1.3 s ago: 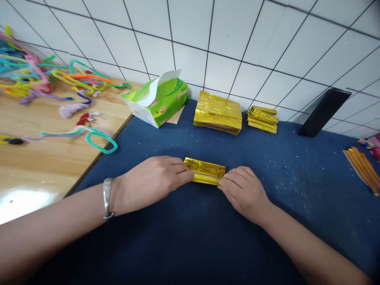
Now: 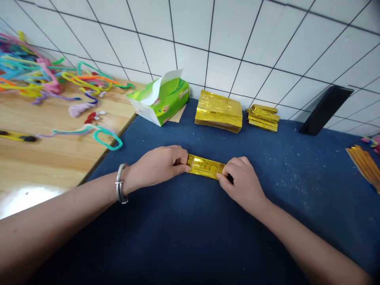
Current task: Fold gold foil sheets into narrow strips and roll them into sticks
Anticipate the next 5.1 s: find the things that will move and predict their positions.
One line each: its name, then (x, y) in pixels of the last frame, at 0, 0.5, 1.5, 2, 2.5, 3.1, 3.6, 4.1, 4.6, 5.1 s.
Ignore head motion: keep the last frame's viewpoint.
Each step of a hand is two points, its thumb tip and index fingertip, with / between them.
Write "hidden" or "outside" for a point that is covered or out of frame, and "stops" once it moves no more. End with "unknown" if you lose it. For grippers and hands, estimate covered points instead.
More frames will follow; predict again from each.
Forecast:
folded gold foil sheet: (205, 167) (207, 167) (206, 168) (202, 180) (201, 190) (205, 184) (205, 173) (207, 170) stops
left hand: (188, 167)/(182, 167) (192, 176)/(198, 176) (185, 182)/(186, 183) (201, 184)/(202, 169) (199, 185)/(209, 180) (191, 198)/(194, 195) (190, 174)/(203, 165) unknown
right hand: (222, 173)/(226, 180) (222, 175)/(219, 174) (227, 186)/(219, 182) (204, 228)/(194, 221) (214, 189)/(208, 172) (218, 183)/(210, 168) (218, 187)/(216, 171) (225, 177)/(217, 169) (223, 178)/(220, 175) (225, 171)/(223, 176)

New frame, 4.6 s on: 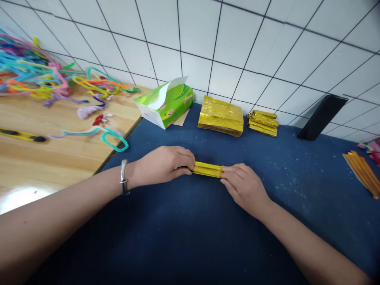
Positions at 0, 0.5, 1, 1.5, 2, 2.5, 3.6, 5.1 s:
folded gold foil sheet: (207, 169) (208, 170) (208, 170) (208, 169) (208, 168) (209, 172) (209, 174) (213, 179)
left hand: (191, 169)/(194, 171) (193, 166)/(191, 172) (193, 167)/(192, 167) (191, 176)/(197, 175) (196, 169)/(196, 169) (197, 169)/(194, 172) (197, 173)/(194, 174) (205, 180)/(201, 176)
right hand: (225, 181)/(221, 178) (226, 173)/(225, 178) (225, 172)/(228, 177) (223, 177)/(220, 174) (225, 177)/(220, 175) (224, 175)/(224, 177) (224, 181)/(224, 184) (228, 185)/(224, 180)

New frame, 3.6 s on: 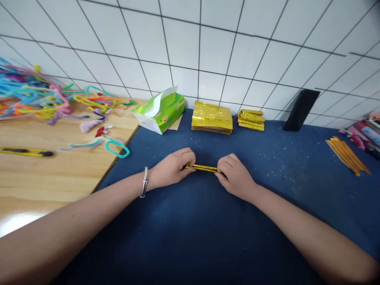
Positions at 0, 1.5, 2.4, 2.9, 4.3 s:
folded gold foil sheet: (204, 168) (209, 171) (212, 172) (213, 171) (238, 154)
left hand: (194, 168)/(191, 168) (201, 173)/(197, 170) (202, 175)/(201, 174) (206, 177)/(205, 173) (228, 157)/(225, 162)
right hand: (219, 172)/(219, 175) (222, 174)/(218, 171) (224, 175)/(221, 172) (225, 174)/(223, 174) (254, 152)/(244, 154)

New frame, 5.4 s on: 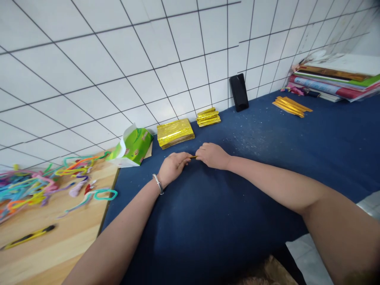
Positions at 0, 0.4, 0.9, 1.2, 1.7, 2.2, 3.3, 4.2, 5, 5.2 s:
left hand: (190, 159)/(194, 159) (186, 157)/(186, 160) (181, 156)/(182, 159) (181, 157)/(180, 160) (182, 158)/(177, 163) (184, 159)/(180, 160) (193, 164)/(193, 165) (182, 161)/(180, 161) (181, 159)/(183, 157) (187, 160)/(187, 160)
right hand: (198, 158)/(200, 157) (199, 156)/(203, 154) (203, 154)/(204, 154) (202, 154)/(207, 153) (203, 155)/(208, 153) (203, 155)/(207, 154) (200, 162)/(201, 162) (201, 159)/(208, 156) stops

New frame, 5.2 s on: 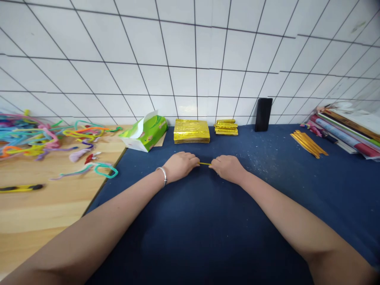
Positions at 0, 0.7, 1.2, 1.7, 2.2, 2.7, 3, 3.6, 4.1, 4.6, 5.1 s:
left hand: (198, 165)/(197, 164) (198, 170)/(199, 171) (191, 163)/(200, 164) (193, 162)/(188, 164) (194, 161)/(191, 161) (192, 164)/(192, 164) (190, 162)/(192, 163) (189, 162)/(186, 164) (195, 165)/(191, 165) (190, 162)/(186, 162) (198, 168)/(196, 169)
right hand: (212, 167)/(217, 167) (208, 169)/(209, 172) (212, 166)/(210, 166) (211, 166)/(219, 166) (210, 164)/(219, 160) (209, 167)/(211, 167) (213, 166)/(211, 163) (214, 164)/(222, 165) (209, 167)/(210, 159) (214, 164)/(217, 165) (210, 168)/(214, 169)

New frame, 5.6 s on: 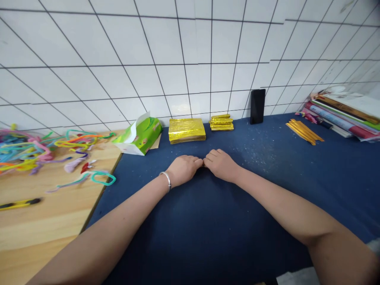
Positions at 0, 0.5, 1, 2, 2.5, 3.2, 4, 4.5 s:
folded gold foil sheet: (203, 163) (202, 160) (201, 158) (203, 150) (210, 152) (200, 161) stops
left hand: (197, 166)/(197, 167) (189, 163)/(195, 161) (190, 160)/(185, 159) (194, 158)/(197, 159) (205, 167)/(207, 157) (197, 156)/(200, 160) (200, 158)/(201, 163) (201, 162)/(204, 157)
right hand: (207, 164)/(209, 163) (214, 161)/(214, 161) (212, 160)/(218, 159) (217, 148)/(218, 151) (207, 156)/(208, 159) (202, 163)/(204, 170) (205, 165)/(207, 159) (204, 164)/(204, 158)

